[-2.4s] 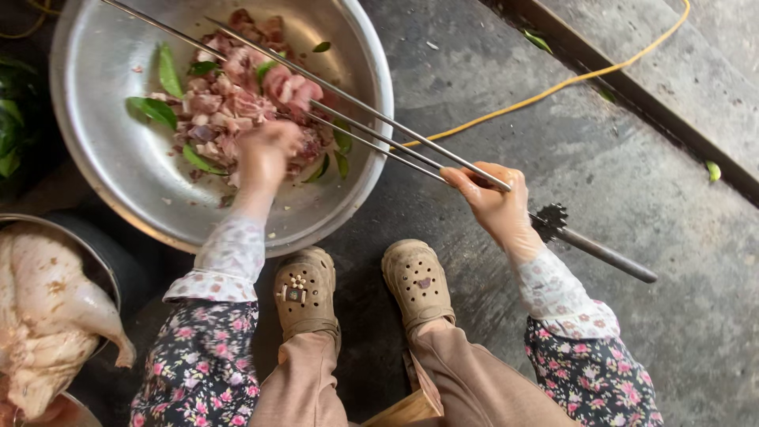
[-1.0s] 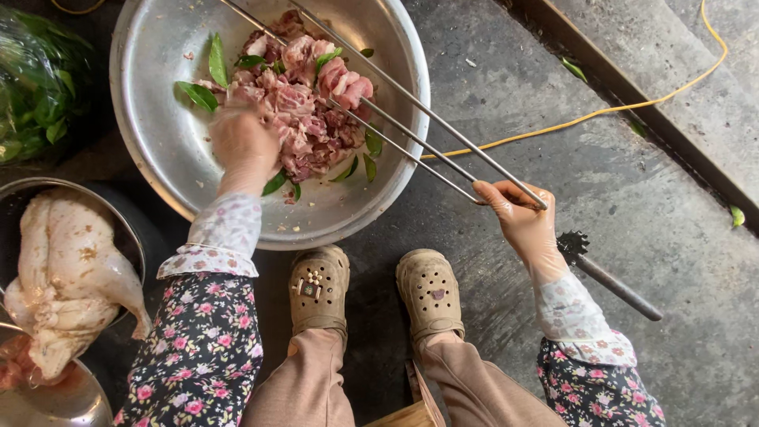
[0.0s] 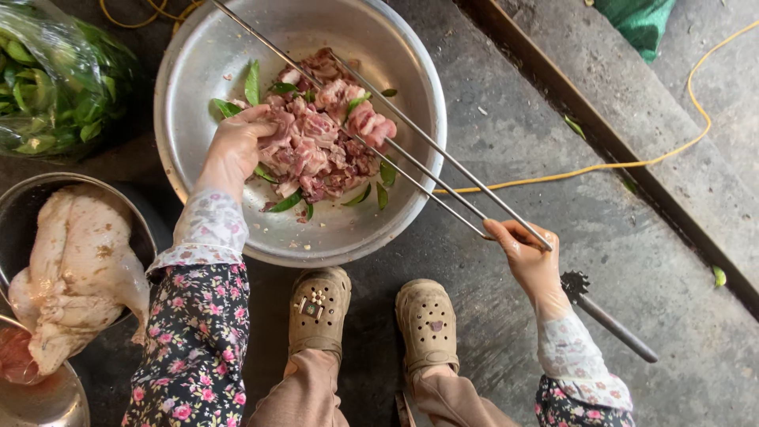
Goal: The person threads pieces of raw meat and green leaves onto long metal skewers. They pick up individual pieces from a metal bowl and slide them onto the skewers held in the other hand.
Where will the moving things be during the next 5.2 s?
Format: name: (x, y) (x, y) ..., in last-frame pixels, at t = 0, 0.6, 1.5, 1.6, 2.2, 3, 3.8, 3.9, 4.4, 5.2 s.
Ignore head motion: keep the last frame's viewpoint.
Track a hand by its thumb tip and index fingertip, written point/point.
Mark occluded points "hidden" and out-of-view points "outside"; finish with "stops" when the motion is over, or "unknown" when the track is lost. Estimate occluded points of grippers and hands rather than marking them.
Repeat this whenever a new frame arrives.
long pronged metal skewer: (427, 172) (440, 188) (440, 190) (441, 190) (439, 188) (435, 190) (437, 191) (433, 192) stops
strip of raw meat: (270, 123) (227, 78) (230, 58) (235, 63) (217, 53) (255, 66) (241, 64) (237, 68) (234, 70) (230, 69)
left hand: (275, 120)/(275, 107) (216, 60)/(217, 54) (242, 70)/(196, 25) (250, 80)/(231, 54) (209, 44)/(214, 34) (226, 75)/(233, 74) (208, 39)/(207, 23) (214, 42)/(212, 32) (192, 34)/(206, 36) (196, 44)/(202, 37)

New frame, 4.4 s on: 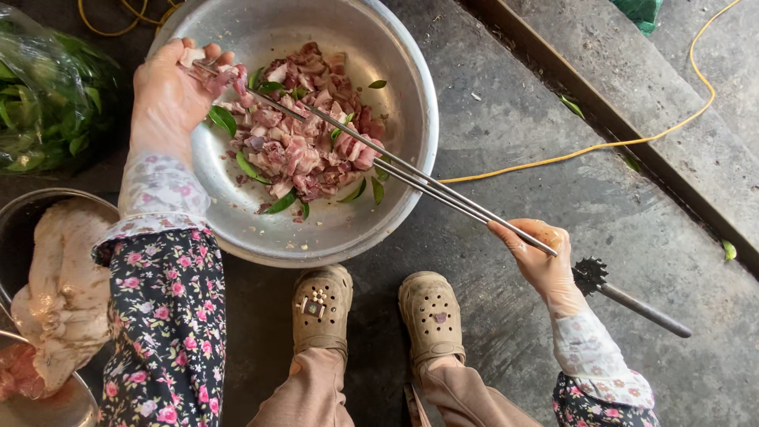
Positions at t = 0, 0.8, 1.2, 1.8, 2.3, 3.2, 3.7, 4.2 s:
long pronged metal skewer: (429, 189) (425, 187) (427, 188) (419, 181) (418, 176) (426, 174) stops
strip of raw meat: (221, 74) (217, 72) (217, 71) (289, 93) (332, 113) (344, 109) (348, 108) (345, 117)
strip of raw meat: hidden hidden hidden hidden hidden hidden (297, 178) (243, 124)
left hand: (175, 40)/(188, 40) (180, 49)/(185, 41) (151, 23)/(188, 32) (263, 70)/(279, 72) (298, 106)/(303, 100) (282, 150)/(284, 144) (305, 189)/(300, 173) (240, 109)/(244, 103)
right hand: (494, 227)/(503, 224) (492, 227)/(502, 225) (492, 229)/(502, 225) (480, 224)/(488, 220) (475, 220)/(481, 225) (481, 219)/(484, 222) (483, 218)/(487, 222) (487, 217)/(491, 216)

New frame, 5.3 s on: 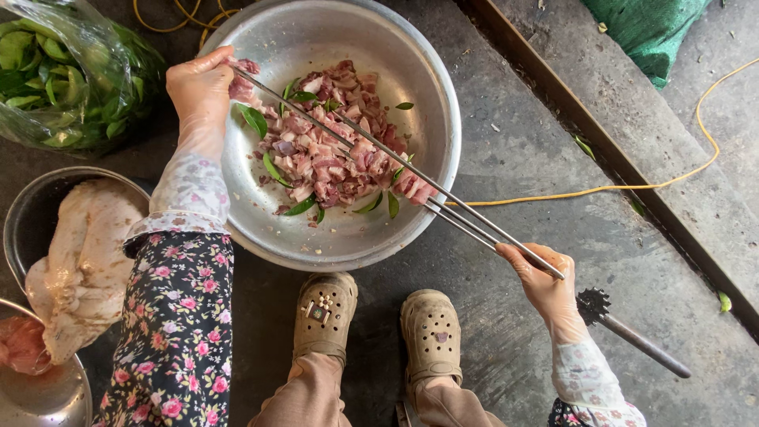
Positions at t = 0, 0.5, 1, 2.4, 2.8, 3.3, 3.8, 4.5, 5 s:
long pronged metal skewer: (441, 208) (446, 209) (446, 210) (445, 210) (445, 211) (446, 220) (451, 229) (448, 218) (449, 217)
strip of raw meat: (374, 163) (379, 160) (379, 161) (379, 161) (381, 163) (382, 169) (385, 173) (388, 158) (387, 169)
strip of raw meat: (243, 81) (269, 73) (240, 62) (240, 62) (229, 56) (235, 76) (240, 79) (312, 100) (253, 78)
left hand: (229, 70)/(233, 45) (238, 73)/(252, 80) (236, 55)/(240, 45) (224, 56)/(224, 40) (228, 59)/(203, 26) (210, 50)/(218, 49) (228, 65)/(234, 65) (294, 96)/(302, 99) (236, 62)/(237, 51)

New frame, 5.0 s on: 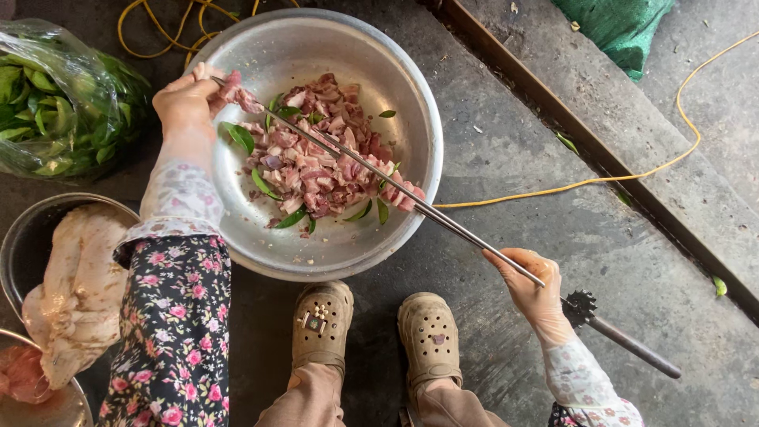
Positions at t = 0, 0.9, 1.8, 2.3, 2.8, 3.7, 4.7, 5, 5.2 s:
long pronged metal skewer: (436, 217) (438, 218) (429, 205) (436, 206) (434, 206) (431, 201) stops
strip of raw meat: (372, 173) (376, 174) (384, 159) (396, 165) stops
strip of raw meat: (236, 94) (230, 85) (359, 136) (375, 147) (373, 149) (375, 149) (375, 154) stops
green leaf: hidden hidden hidden hidden hidden hidden (293, 196) (294, 187) (266, 133)
left hand: (219, 79)/(220, 68) (220, 74)/(225, 72) (338, 115)/(339, 114) (369, 213)/(358, 208) (311, 178)/(315, 174) (310, 165)/(312, 170) (293, 186)/(294, 181) (290, 172)/(294, 173) (255, 136)/(254, 125)
right hand: (489, 254)/(496, 252) (493, 254)/(500, 251) (474, 244)/(479, 251) (469, 235)/(472, 240) (469, 237)/(473, 242) (470, 235)/(474, 240) (473, 237)/(476, 240) stops

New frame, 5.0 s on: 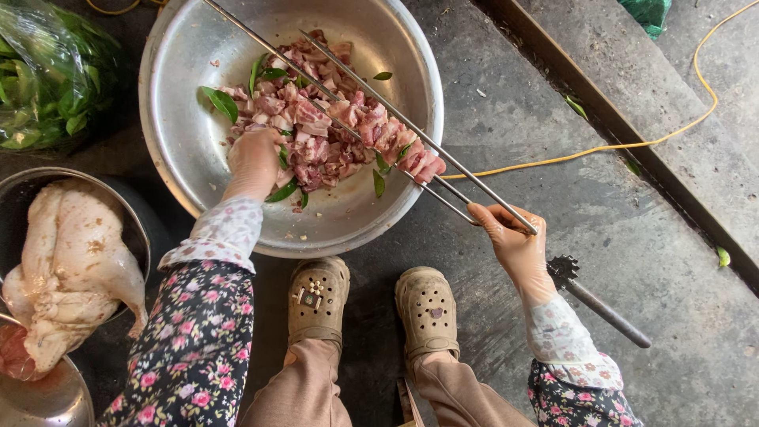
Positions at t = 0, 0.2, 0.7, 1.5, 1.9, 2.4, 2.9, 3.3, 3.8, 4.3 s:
long pronged metal skewer: (425, 170) (424, 168) (421, 176) (423, 179) (429, 176) (432, 181) (433, 182) (434, 182) (430, 180) (435, 176)
strip of raw meat: (390, 134) (391, 137) (390, 155) (393, 159) (399, 151) (397, 156) (396, 160) (393, 159) (391, 155) (400, 148)
strip of raw meat: (369, 119) (369, 122) (368, 144) (370, 148) (378, 138) (377, 144) (376, 150) (374, 149) (370, 143) (379, 133)
green leaf: (282, 158) (248, 98) (160, 24) (177, 38) (241, 45) (238, 58) (237, 72) (237, 71) (240, 59) (246, 42)
strip of raw meat: hidden hidden hidden hidden (308, 133) (226, 95) (199, 54) (193, 51) (233, 48) (243, 72)
left hand: (277, 142)/(282, 143) (236, 102)/(235, 89) (157, 29)/(152, 23) (179, 48)/(180, 47) (297, 139)/(308, 136) (226, 93)/(228, 82) (184, 53)/(175, 25) (174, 47)/(172, 23) (231, 60)/(200, 26) (242, 87)/(253, 86)
right hand: (474, 210)/(477, 213) (476, 211)/(477, 211) (480, 214)/(489, 209) (483, 218)/(494, 212) (484, 216)/(488, 217) (487, 217)/(493, 214) (487, 218)/(496, 212) (487, 219)/(496, 214) (481, 217)/(488, 215) (485, 216)/(487, 217)

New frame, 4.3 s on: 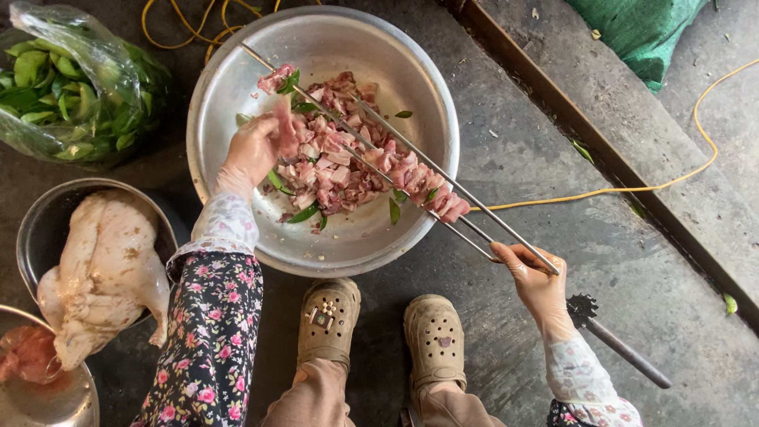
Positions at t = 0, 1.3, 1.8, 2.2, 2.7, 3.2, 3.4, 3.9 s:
strip of raw meat: (419, 181) (407, 188) (411, 188) (411, 188) (412, 192) (411, 195) (413, 198) (421, 172)
strip of raw meat: (400, 167) (389, 176) (394, 176) (393, 177) (394, 181) (395, 185) (397, 188) (405, 157)
green leaf: (288, 82) (289, 104) (295, 108) (293, 112) (294, 112) (293, 119) (293, 121) (371, 135)
strip of raw meat: (281, 107) (276, 90) (279, 97) (271, 98) (248, 77) (244, 85) (248, 87) (360, 117)
left hand: (280, 120)/(289, 119) (275, 100)/(280, 86) (271, 82)/(276, 82) (254, 77)/(265, 76) (217, 60)/(228, 51) (225, 68)/(236, 70) (227, 72)/(242, 69) (346, 152)/(349, 168)

